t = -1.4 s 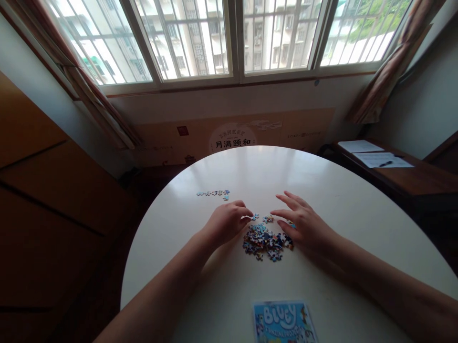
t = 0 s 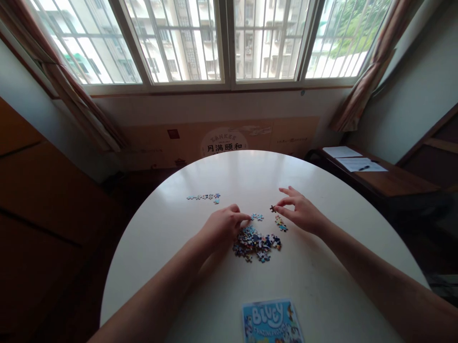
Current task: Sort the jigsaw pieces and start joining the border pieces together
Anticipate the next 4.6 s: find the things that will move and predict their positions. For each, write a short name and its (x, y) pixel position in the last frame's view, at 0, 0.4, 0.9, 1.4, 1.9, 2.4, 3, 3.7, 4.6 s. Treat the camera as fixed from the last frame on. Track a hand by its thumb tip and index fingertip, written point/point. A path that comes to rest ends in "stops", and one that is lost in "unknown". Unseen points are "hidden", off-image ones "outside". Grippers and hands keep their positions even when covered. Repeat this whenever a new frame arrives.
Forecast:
yellow-green jigsaw piece: (278, 218) (278, 218) (278, 217) (279, 217) (270, 214) (272, 210) stops
sky blue jigsaw piece: (283, 228) (283, 228) (283, 228) (283, 228) (283, 228) (283, 228) (277, 222) (267, 219) hidden
left hand: (244, 222)/(252, 221) (234, 220)/(248, 220) (241, 222)/(251, 221) (243, 223)/(251, 221) (241, 222)/(251, 220) (237, 222)/(251, 219) (237, 219)/(247, 220) (237, 224)/(242, 228) (237, 225)/(242, 227)
right hand: (275, 208)/(275, 211) (284, 209)/(279, 208) (280, 224)/(276, 223) (280, 220)/(277, 219) (273, 214)/(268, 210) (292, 223)/(283, 216) (278, 227)/(273, 223) (276, 241)/(273, 241) (276, 238)/(271, 239)

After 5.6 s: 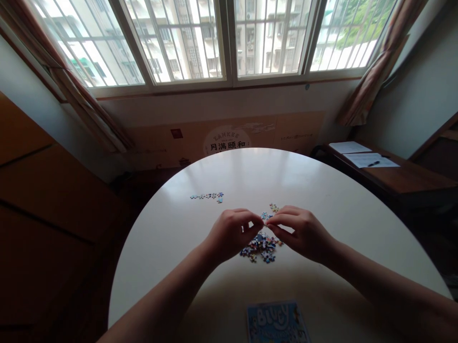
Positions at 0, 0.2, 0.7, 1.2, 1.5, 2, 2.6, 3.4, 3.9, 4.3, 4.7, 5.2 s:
blue and white edge jigsaw piece: (265, 225) (233, 211) (222, 215) (221, 214) (218, 210) stops
dark blue and white edge jigsaw piece: hidden hidden hidden (281, 237) (281, 237) (281, 237) (281, 237) (269, 231) (265, 235) (192, 198) (190, 202) (192, 202)
left hand: (260, 226)/(263, 229) (228, 212)/(231, 215) (218, 217)/(220, 218) (217, 216)/(222, 216) (216, 210)/(220, 211) (217, 208)/(221, 209) (216, 208)/(219, 209) (253, 215)/(251, 219) (265, 239)/(265, 233) (195, 201)/(192, 198) (192, 203)/(190, 202) (193, 200)/(191, 202)
right hand: (271, 227)/(266, 228) (277, 221)/(271, 221) (278, 222)/(272, 223) (277, 223)/(272, 225) (277, 223)/(272, 225) (278, 223)/(272, 225) (288, 236)/(277, 237) (276, 233)/(268, 233) (274, 243)/(267, 242) (277, 230)/(271, 231) stops

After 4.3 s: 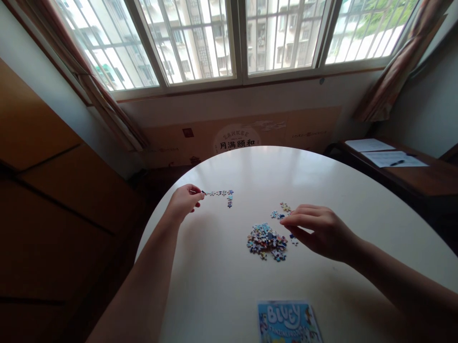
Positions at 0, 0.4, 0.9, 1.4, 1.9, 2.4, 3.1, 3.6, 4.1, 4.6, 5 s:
pale multicolored jigsaw piece: (295, 242) (295, 242) (295, 242) (295, 242) (295, 242) (295, 242) (295, 239) (289, 215) (293, 211) stops
left hand: (206, 196)/(203, 194) (203, 199)/(200, 198) (204, 196)/(202, 198) (197, 198)/(197, 200) (201, 200)/(199, 201) (201, 201)/(200, 201) (203, 188)/(201, 192) (225, 193)/(223, 195) (234, 200)/(234, 204) (260, 215)/(259, 217) (272, 226)/(273, 228)
right hand: (288, 227)/(282, 228) (288, 228)/(281, 228) (288, 228)/(281, 229) (289, 229)/(281, 228) (288, 229)/(281, 229) (289, 226)/(281, 227) (300, 242)/(293, 241) (298, 226)/(288, 226) (294, 238)/(290, 242) (299, 238)/(295, 240) (295, 244)/(285, 235)

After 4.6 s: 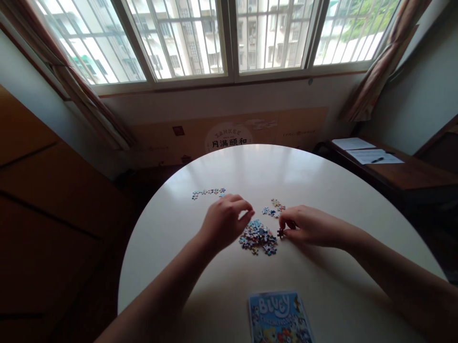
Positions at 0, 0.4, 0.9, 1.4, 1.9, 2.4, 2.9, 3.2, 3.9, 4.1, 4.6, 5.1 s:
purple and pink edge jigsaw piece: (281, 233) (278, 237) (280, 239) (279, 237) (271, 225) (203, 197) (203, 202) (201, 202) (201, 199) hidden hidden hidden
left hand: (250, 211)/(250, 214) (263, 222)/(263, 224) (260, 216)/(260, 219) (275, 237)/(275, 236) (269, 226)/(269, 222) (204, 199)/(204, 197) (199, 201)/(200, 199) (200, 202)/(203, 202) (200, 199)/(203, 199) (200, 199)/(203, 198) (214, 194)/(217, 192) (216, 196)/(219, 197)
right hand: (288, 232)/(285, 235) (284, 238)/(275, 231) (286, 242)/(284, 242) (285, 243)/(283, 242) (274, 222)/(270, 219) (277, 220)/(271, 220) (278, 222)/(272, 223) (278, 222)/(273, 224) (279, 222)/(273, 223) (279, 225)/(272, 227) (282, 241)/(278, 246) (285, 240)/(278, 243)

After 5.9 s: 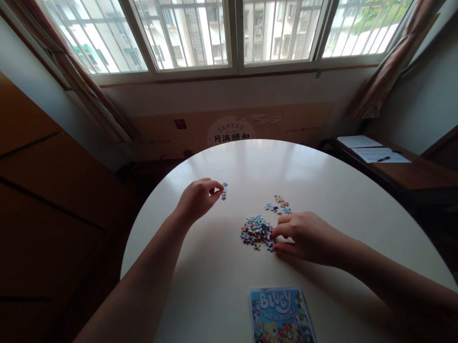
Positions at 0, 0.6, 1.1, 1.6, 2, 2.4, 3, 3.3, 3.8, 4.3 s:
blue patterned edge jigsaw piece: (272, 247) (275, 238) (256, 214) (211, 201) (209, 203) (209, 198) (208, 194) (209, 193) hidden hidden
left hand: (220, 191)/(223, 192) (268, 227)/(265, 230) (251, 217)/(257, 216) (210, 201)/(208, 202) (206, 205)/(209, 202) (208, 200)/(211, 199) (209, 194)/(211, 192) stops
right hand: (276, 247)/(278, 246) (275, 242)/(278, 243) (276, 216)/(273, 217) (278, 226)/(273, 228) (278, 227)/(273, 229) (278, 227)/(272, 229) (279, 227)/(273, 228) (279, 227)/(273, 228) (279, 227)/(273, 228) (286, 245)/(280, 253)

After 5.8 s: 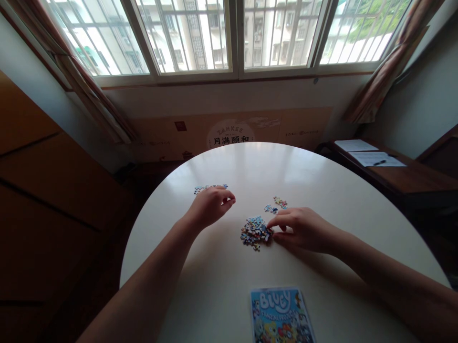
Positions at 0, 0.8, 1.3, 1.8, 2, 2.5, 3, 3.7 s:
multicolored edge jigsaw piece: (270, 232) (286, 215) (273, 220) (230, 192) (217, 196) (216, 203) (215, 198) (215, 195)
lavender jigsaw piece: (268, 234) (278, 230) stops
left hand: (232, 201)/(234, 203) (234, 202)/(236, 205) (268, 220)/(266, 218) (228, 196)/(233, 194) (215, 198)/(218, 197) (215, 203)/(217, 203) (215, 198)/(218, 197) (214, 194)/(218, 195)
right hand: (276, 236)/(269, 232) (293, 216)/(289, 218) (279, 222)/(275, 219) (280, 218)/(272, 215) (280, 220)/(274, 220) (281, 220)/(275, 222) (280, 223)/(273, 225) (279, 224)/(272, 227)

